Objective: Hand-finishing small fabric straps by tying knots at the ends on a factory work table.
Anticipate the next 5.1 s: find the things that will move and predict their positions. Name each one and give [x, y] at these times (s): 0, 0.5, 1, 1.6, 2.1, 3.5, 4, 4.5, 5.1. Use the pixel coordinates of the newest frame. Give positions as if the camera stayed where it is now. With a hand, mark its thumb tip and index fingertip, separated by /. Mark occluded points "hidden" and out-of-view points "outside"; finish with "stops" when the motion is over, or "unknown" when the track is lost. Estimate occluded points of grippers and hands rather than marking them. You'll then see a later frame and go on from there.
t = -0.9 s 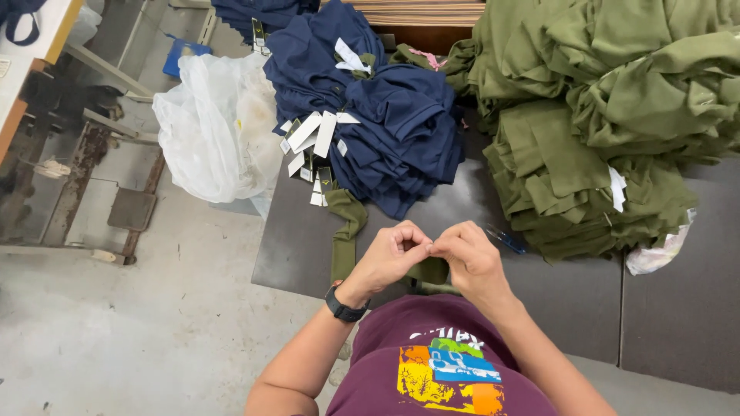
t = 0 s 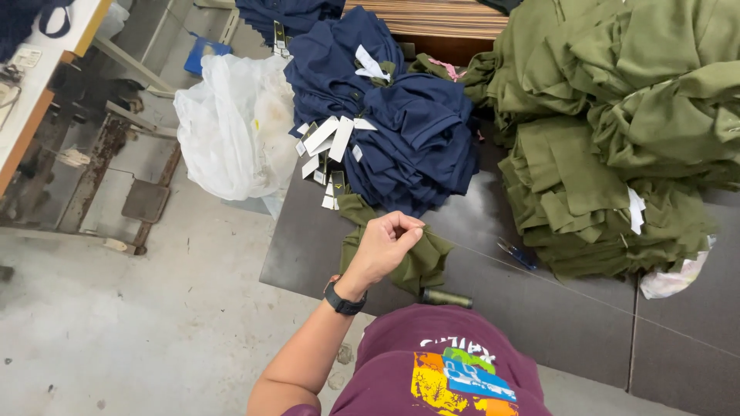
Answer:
olive green fabric strap: [421, 260] [426, 265] [440, 286] [454, 277] [464, 271] [460, 281] [460, 281] [459, 281] [453, 287]
left hand: [420, 231]/[420, 230] [428, 241]/[429, 239] [444, 268]/[449, 267] [452, 269]/[452, 258] [444, 269]/[467, 282] [459, 270]/[458, 250] [456, 269]/[456, 263] [454, 263]/[453, 262] [461, 274]/[465, 269]

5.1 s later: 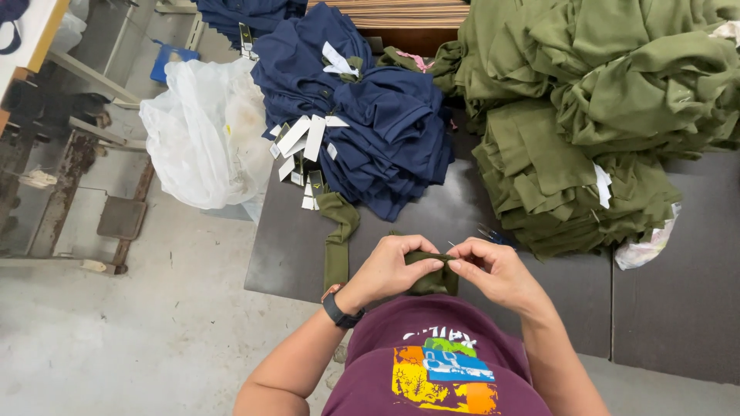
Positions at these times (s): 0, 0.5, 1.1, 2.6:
sewing needle with thread: [452, 245] [453, 246] [449, 259] [436, 258]
left hand: [440, 262]/[443, 257] [442, 264]/[446, 258] [429, 251]/[433, 246] [429, 257]/[432, 257]

